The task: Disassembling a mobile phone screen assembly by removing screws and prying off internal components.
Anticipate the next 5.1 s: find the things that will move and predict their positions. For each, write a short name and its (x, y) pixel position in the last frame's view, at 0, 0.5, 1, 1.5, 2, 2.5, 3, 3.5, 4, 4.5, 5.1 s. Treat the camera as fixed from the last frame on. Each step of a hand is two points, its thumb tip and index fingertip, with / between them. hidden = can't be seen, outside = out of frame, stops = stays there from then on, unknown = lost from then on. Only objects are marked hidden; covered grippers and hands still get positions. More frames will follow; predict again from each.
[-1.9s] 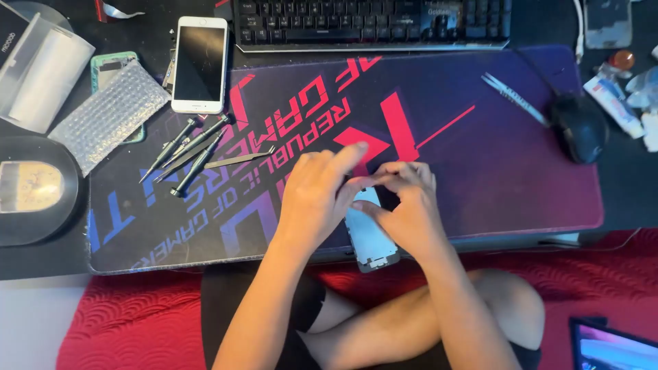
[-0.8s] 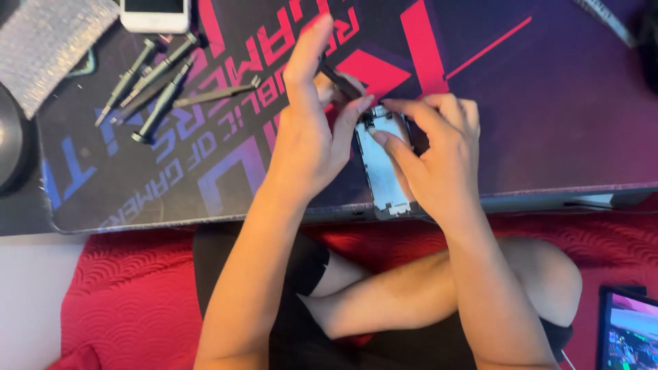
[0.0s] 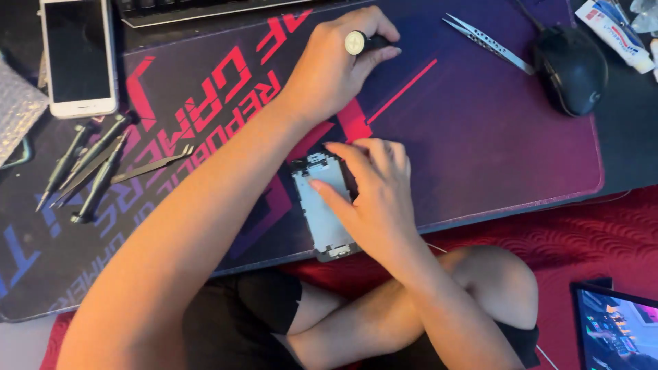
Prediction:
phone screen assembly: (325, 208) (336, 204) (334, 245) (309, 223) (322, 229) (327, 227) (331, 231) (325, 218) (326, 232) (313, 222) (315, 226)
dark precision screwdriver: (368, 42) (350, 42) (502, 83) (393, 143) (187, 256) (292, 216) (311, 204) (332, 192) hidden hidden hidden
silver perforated tweezers: (490, 44) (490, 44) (507, 68) (86, 159) (71, 170) stops
left hand: (401, 49)/(393, 43) (387, 41)/(379, 32) (494, 43)/(492, 49) (40, 227)/(51, 214) (198, 240)/(250, 220) (253, 204)/(325, 196) (327, 202)/(307, 184) (380, 186)/(329, 166) (318, 172)/(332, 166) (320, 184)/(295, 157) (317, 177)/(308, 155)
right hand: (314, 180)/(329, 145) (313, 180)/(333, 146) (328, 195)/(345, 185) (318, 187)/(332, 153) (318, 215)/(338, 173) (323, 220)/(341, 185) (329, 208)/(350, 187) (344, 198)/(342, 186) (335, 197)/(342, 182) (322, 211)/(336, 162) (326, 195)/(346, 168)

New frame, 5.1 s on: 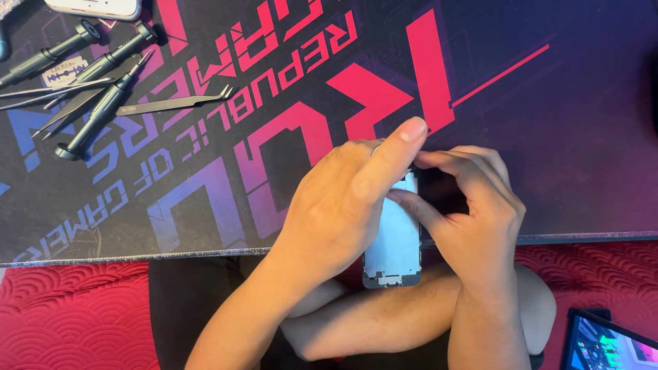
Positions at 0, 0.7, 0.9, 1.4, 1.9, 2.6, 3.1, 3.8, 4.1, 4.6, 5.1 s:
left hand: (382, 163)/(412, 138) (390, 164)/(406, 133) (386, 162)/(404, 138) (396, 171)/(413, 142) (391, 171)/(419, 147) (396, 174)/(419, 150) (397, 184)/(394, 149) (380, 162)/(326, 116) stops
right hand: (391, 188)/(424, 160) (392, 186)/(422, 159) (392, 187)/(422, 158) (395, 185)/(423, 160) (401, 182)/(428, 161) (402, 179)/(428, 161) (413, 175)/(412, 166) (536, 1)/(541, 12) (533, 8)/outside (514, 55)/(538, 5) (490, 59)/(524, 1)

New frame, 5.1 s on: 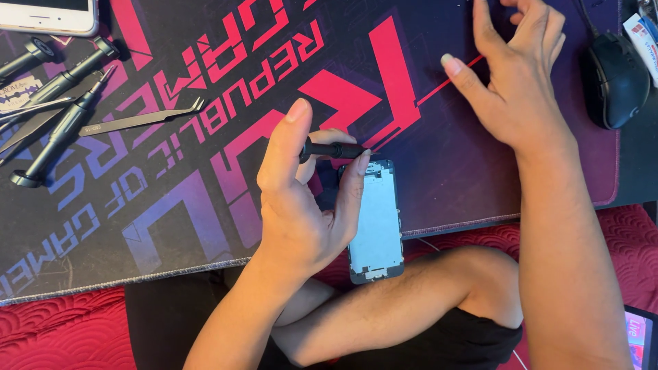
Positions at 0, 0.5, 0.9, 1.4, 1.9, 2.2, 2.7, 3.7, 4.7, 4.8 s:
phone screen assembly: (374, 221) (374, 221) (374, 221) (378, 223) (384, 225) stops
dark precision screwdriver: (335, 150) (331, 148) (332, 146) (355, 160) (364, 180) (372, 184) (407, 181) (392, 168) (413, 176) (424, 176)
left hand: (356, 158)/(305, 118) (358, 158)/(304, 113) (359, 156)/(304, 113) (373, 170)/(345, 119) (388, 173)/(407, 154) (396, 175)/(410, 159) (404, 166)/(457, 182) (395, 160)/(433, 148) (396, 161)/(462, 171) (393, 161)/(475, 179)
right hand: (447, 58)/(471, 4) (449, 56)/(472, 0) (435, 60)/outside (371, 204)/(392, 144) (377, 191)/(391, 164) (383, 181)/(391, 159) (398, 181)/(408, 149) (384, 181)/(402, 178) (403, 173)/(411, 147) (406, 177)/(412, 145)

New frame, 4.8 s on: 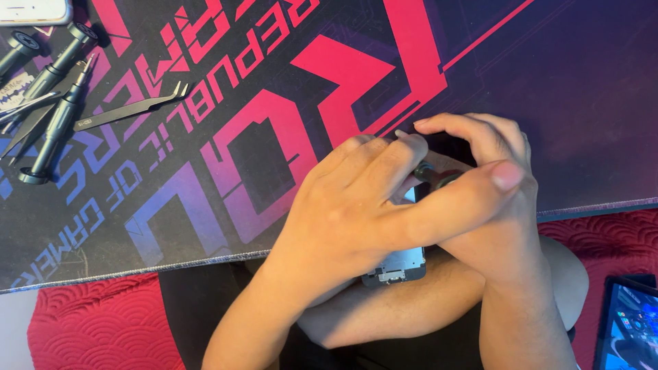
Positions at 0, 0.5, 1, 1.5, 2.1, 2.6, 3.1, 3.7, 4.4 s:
phone screen assembly: (396, 228) (388, 227) (392, 223) (395, 221) (385, 217) stops
dark precision screwdriver: (434, 176) hidden hidden hidden (358, 163) (255, 141) (273, 136) (271, 143) (279, 146)
left hand: (396, 155)/(503, 182) (429, 134)/(450, 104) (409, 133)/(474, 110) (412, 139)/(432, 94) (398, 173)/(313, 111) (320, 136)/(171, 99) (332, 136)/(201, 93) (313, 143)/(216, 100) (321, 148)/(234, 101)
right hand: (420, 170)/(427, 130) (393, 182)/(409, 153) (390, 185)/(426, 175) (386, 188)/(422, 154) (422, 158)/(425, 160) outside (492, 42)/outside (470, 79)/outside (465, 37)/outside

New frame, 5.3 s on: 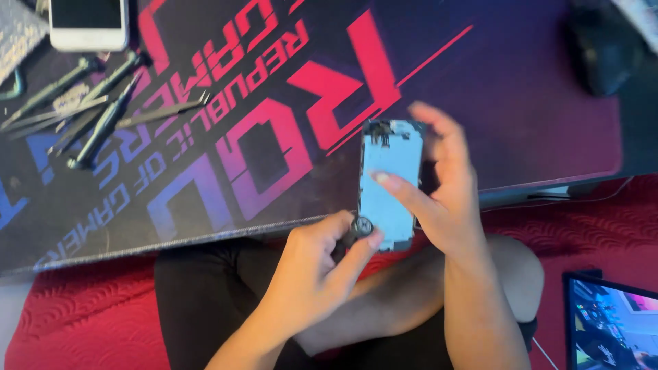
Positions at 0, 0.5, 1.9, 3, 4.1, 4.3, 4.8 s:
phone screen assembly: (389, 185) (369, 241) (438, 187) (398, 231) (428, 191) (430, 192) (435, 227)
dark precision screwdriver: (358, 228) (346, 295) (451, 31) (354, 302) (410, 14) outside (407, 323)
left hand: (376, 235)/(344, 260) (347, 293)/(343, 222) (436, 39)/(445, 38) (346, 246)/(375, 231) (417, 32)/(397, 46) (418, 12)/(405, 14) (435, 234)/(435, 232)
right hand: (381, 177)/(417, 110) (356, 245)/(384, 268) (432, 173)/(437, 160) (380, 229)/(400, 229) (421, 170)/(423, 164) (423, 173)/(425, 166) (410, 227)/(421, 223)

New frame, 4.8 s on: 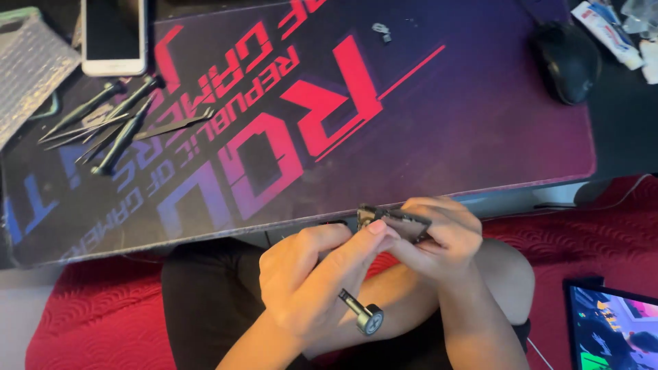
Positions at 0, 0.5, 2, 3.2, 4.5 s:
phone screen assembly: (396, 226) (372, 238) (370, 244) (368, 247) (363, 258)
dark precision screwdriver: (352, 303) (331, 292) (332, 278) (329, 280) (161, 159)
silver perforated tweezers: (90, 129) (90, 129) (90, 129) (90, 129) (83, 109)
left hand: (381, 228)/(375, 224) (367, 251)/(347, 234) (343, 228)/(340, 218) (324, 237)/(340, 237) (61, 129)/(54, 121)
right hand: (377, 227)/(389, 224) (357, 230)/(383, 245) (363, 241)/(419, 257) (361, 247)/(412, 264) (350, 256)/(392, 264)

